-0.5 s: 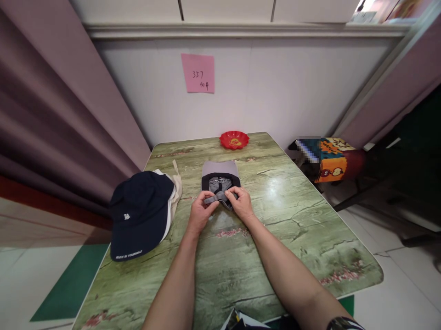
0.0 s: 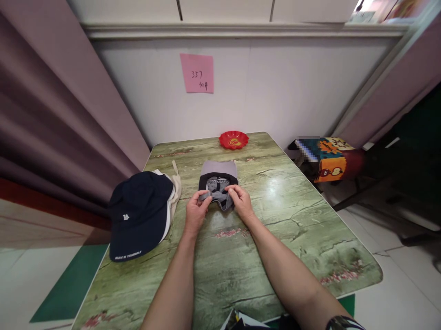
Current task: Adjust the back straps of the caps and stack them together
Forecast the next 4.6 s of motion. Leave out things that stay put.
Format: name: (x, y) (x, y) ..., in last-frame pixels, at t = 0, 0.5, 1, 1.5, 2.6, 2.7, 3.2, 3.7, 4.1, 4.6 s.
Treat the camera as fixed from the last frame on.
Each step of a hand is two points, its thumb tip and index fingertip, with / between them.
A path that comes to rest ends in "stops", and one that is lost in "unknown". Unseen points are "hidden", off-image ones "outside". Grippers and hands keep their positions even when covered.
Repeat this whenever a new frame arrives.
left hand: (212, 197)/(209, 193) (218, 201)/(216, 197) (217, 202)/(216, 198) (214, 200)/(209, 198) (211, 194)/(208, 197) (210, 195)/(207, 198) (213, 198)/(215, 200) (214, 198)/(215, 201) (216, 200)/(214, 202) (216, 210)/(221, 199)
right hand: (230, 190)/(225, 192) (227, 191)/(227, 199) (221, 196)/(220, 197) (223, 195)/(224, 199) (223, 195)/(224, 199) (224, 195)/(224, 199) (225, 195)/(224, 198) (226, 193)/(225, 197) (230, 192)/(227, 194) (228, 215)/(227, 193)

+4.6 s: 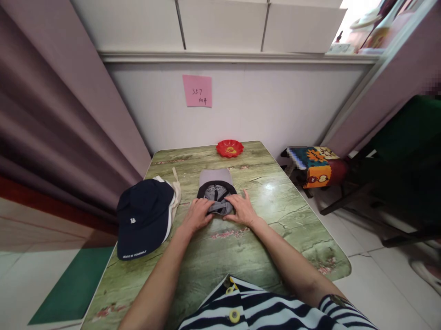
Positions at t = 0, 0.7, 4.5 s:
gray baseball cap: (216, 192) (215, 193) (230, 216)
left hand: (213, 214)/(217, 204) (205, 218)/(210, 207) (201, 206)/(210, 204)
right hand: (224, 218)/(223, 199) (226, 217)/(221, 202) (256, 195)/(248, 193)

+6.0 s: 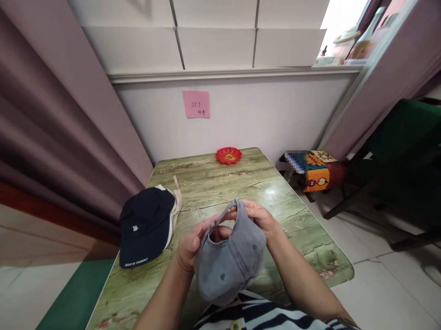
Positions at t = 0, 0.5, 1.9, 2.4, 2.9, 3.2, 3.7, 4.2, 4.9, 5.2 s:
gray baseball cap: (230, 255) (214, 232) (219, 214) (213, 216) (239, 210) (255, 176) (264, 188) (266, 189) stops
left hand: (195, 244)/(231, 220) (160, 199)/(194, 180) (197, 201)/(201, 190) (192, 206)/(207, 199) unknown
right hand: (243, 211)/(233, 209) (252, 239)/(239, 233) (241, 223)/(233, 221) (241, 226)/(233, 224) (264, 209)/(258, 204) (273, 178)/(270, 173) (281, 194)/(280, 192) (282, 202)/(285, 199) (279, 203)/(282, 203) (281, 203)/(283, 205)

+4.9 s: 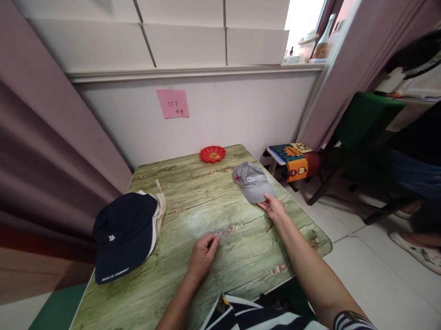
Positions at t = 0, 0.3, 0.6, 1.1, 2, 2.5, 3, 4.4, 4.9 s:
navy baseball cap: (124, 235) (124, 235) (124, 235) (124, 235) (124, 235) (124, 236) (124, 237) hidden (223, 237)
right hand: (264, 195)/(266, 194) (265, 194)/(268, 195) (267, 195)/(269, 196) (244, 214)/(246, 217) (222, 205)/(223, 209) stops

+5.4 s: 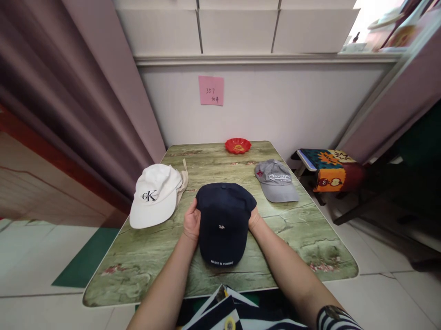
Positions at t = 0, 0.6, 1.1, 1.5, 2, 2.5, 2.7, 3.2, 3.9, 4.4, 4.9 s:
navy baseball cap: (224, 223) (222, 215) (221, 216) (227, 203) (222, 188) (219, 184) (219, 185) (221, 185) (218, 176) (221, 210) (225, 203)
left hand: (197, 199)/(212, 195) (191, 197)/(208, 192) (196, 199)/(207, 194) (212, 205)/(217, 200) (206, 201)/(207, 194) (213, 203)/(211, 193) (214, 203)/(211, 194) (216, 202)/(214, 195) (207, 198)/(202, 187) (192, 190)/(206, 187) (216, 202)/(214, 197)

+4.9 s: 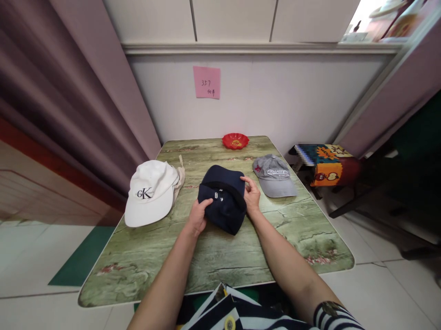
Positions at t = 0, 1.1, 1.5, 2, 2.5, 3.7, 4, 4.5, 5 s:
navy baseball cap: (223, 199) (218, 187) (218, 188) (217, 188) (217, 180) stops
left hand: (213, 198)/(212, 193) (220, 195)/(225, 186) (218, 193)/(217, 185) (214, 193)/(214, 190) (214, 182)/(211, 178) (222, 186)/(222, 181) (216, 181)/(216, 178) stops

